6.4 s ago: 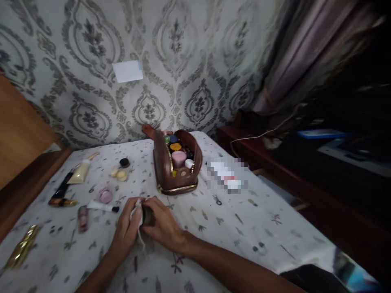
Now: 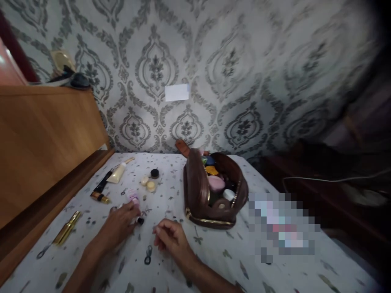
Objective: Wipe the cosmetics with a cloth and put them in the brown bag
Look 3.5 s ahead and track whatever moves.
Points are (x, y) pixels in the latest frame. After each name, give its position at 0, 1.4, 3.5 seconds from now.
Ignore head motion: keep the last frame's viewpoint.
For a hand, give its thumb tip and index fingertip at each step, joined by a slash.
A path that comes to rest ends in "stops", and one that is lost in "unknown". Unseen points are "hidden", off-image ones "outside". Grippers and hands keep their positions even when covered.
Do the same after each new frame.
white wiping cloth: hidden (147, 239) (158, 254)
white tube with black cap: (137, 216) (149, 219) (220, 162)
left hand: (133, 221)/(141, 217) (157, 213)/(156, 217) (162, 228)/(158, 248)
right hand: (155, 226)/(154, 235) (151, 237)/(158, 236) (226, 170)/(224, 169)

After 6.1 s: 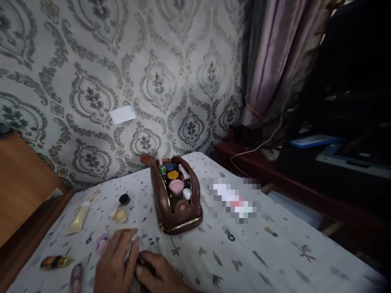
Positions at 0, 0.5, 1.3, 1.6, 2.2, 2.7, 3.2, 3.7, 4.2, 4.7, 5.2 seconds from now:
white wiping cloth: (102, 263) (133, 255) (155, 258) (157, 256) (158, 257) (150, 257) (145, 261) (141, 266) (137, 270) (139, 251) (125, 271)
black cosmetic tube: (141, 261) (164, 243) (184, 162) (167, 164) (163, 171) hidden hidden hidden hidden hidden hidden
cream tube with white cap: (79, 217) (79, 217) (79, 217) (79, 217) (79, 217) (79, 217) (79, 217) (79, 215) (143, 244) (149, 290) (142, 269)
left hand: (135, 248)/(137, 234) (139, 221)/(138, 224) (155, 230)/(160, 241) (158, 231)/(161, 244) (158, 232)/(162, 246) (150, 228)/(156, 241) (96, 217)/(98, 214) (83, 217)/(76, 217) (140, 265)/(135, 238) (146, 246)/(146, 238) (133, 234)/(133, 246)
right hand: (133, 265)/(126, 269) (161, 255)/(164, 242) (185, 159)/(182, 161) (167, 161)/(165, 165) (169, 172)/(164, 170) (161, 173)/(160, 177) (135, 266)/(138, 280) (129, 277)/(134, 284) (150, 239)/(138, 237) (146, 249)/(139, 262) (139, 265)/(139, 257)

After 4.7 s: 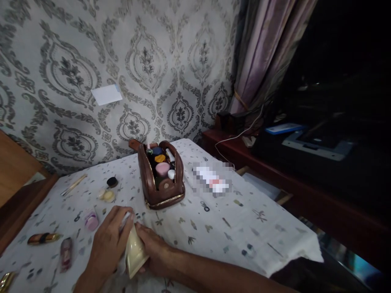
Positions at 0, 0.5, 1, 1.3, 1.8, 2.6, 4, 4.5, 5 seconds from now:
white wiping cloth: (125, 221) (113, 237) (93, 249) (96, 248) (103, 231) (136, 225) (116, 217) (140, 235) (125, 224)
cream tube with white cap: (135, 251) (129, 236) (117, 234) (116, 232) (119, 233) (130, 206) (134, 233) (141, 221) (138, 232)
left hand: (131, 216)/(132, 211) (120, 208)/(120, 219) (111, 212)/(112, 220) (109, 209)/(112, 215) (90, 209)/(106, 206) (133, 226)/(130, 204) (114, 217)/(115, 213) (136, 231)/(138, 232) (123, 218)/(123, 221)
right hand: (132, 220)/(126, 231) (125, 231)/(127, 227) (125, 244)/(126, 226) (125, 236)/(126, 224) (125, 232)/(123, 224) (136, 214)/(133, 207) (131, 222)/(129, 228) (140, 207)/(132, 218) (137, 212)/(134, 216)

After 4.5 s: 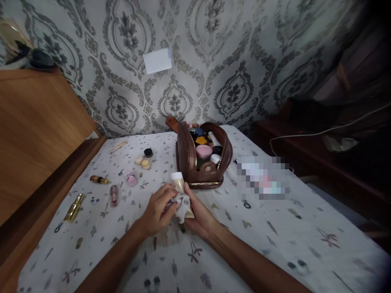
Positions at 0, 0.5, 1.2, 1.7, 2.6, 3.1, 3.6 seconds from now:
white wiping cloth: (181, 206) (167, 191) (172, 195) (176, 202) hidden hidden (184, 197)
cream tube with white cap: (181, 194) (178, 202) (184, 202) (187, 192) (223, 172) (219, 126) (206, 135)
left hand: (178, 201)/(180, 203) (166, 186)/(165, 189) (170, 190)/(169, 190) (172, 198)/(180, 197) unknown
right hand: (181, 181)/(171, 189) (180, 185)/(173, 188) (181, 181)/(174, 189) (187, 178)/(177, 185) (239, 171)/(237, 163) (223, 129)/(221, 119) (208, 135)/(202, 130)

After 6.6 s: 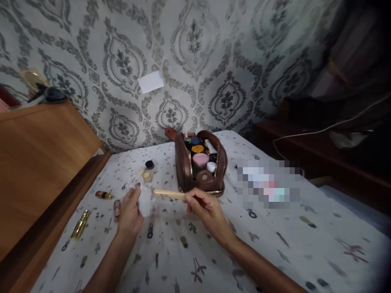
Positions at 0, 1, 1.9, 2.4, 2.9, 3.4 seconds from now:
white wiping cloth: (144, 200) (171, 211) (174, 233) (175, 238) (163, 218) (160, 213)
makeup brush with beige handle: (167, 194) (169, 186) (173, 199) (173, 198) (176, 205) (171, 212)
left hand: (141, 183)/(140, 186) (175, 201)/(172, 206) (182, 225)/(174, 225) (177, 223)/(173, 221) (164, 208)/(160, 202) (148, 199)/(159, 191)
right hand: (184, 194)/(185, 206) (176, 216)/(180, 228) (176, 213)/(167, 209) (177, 209)/(170, 214) (173, 210)/(176, 223) (169, 213)/(174, 223)

